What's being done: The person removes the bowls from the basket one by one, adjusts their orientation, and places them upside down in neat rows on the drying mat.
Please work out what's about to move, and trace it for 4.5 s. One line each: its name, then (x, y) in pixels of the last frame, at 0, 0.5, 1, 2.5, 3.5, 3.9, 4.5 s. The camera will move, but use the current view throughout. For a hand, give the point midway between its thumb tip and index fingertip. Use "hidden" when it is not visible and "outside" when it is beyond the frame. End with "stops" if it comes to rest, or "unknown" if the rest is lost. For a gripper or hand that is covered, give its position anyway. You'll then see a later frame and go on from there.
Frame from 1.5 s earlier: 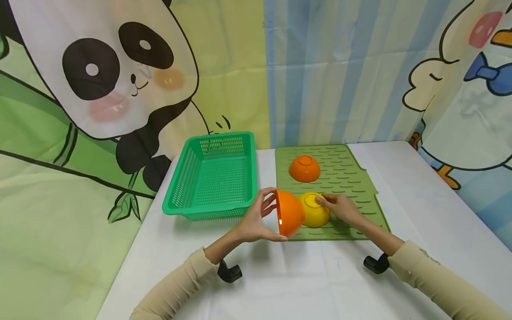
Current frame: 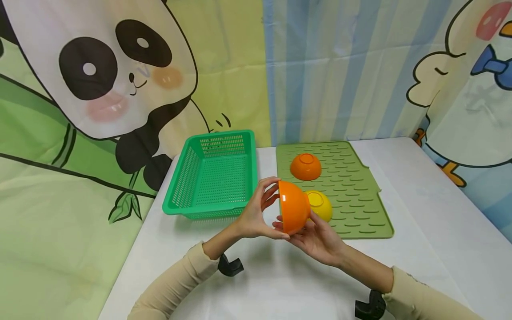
orange bowl with white interior: (289, 208) (288, 207) (293, 202) (332, 203) (363, 206) stops
left hand: (282, 205) (280, 204) (277, 194) (329, 204) (360, 205) stops
right hand: (295, 210) (296, 209) (306, 201) (343, 189) (368, 192) stops

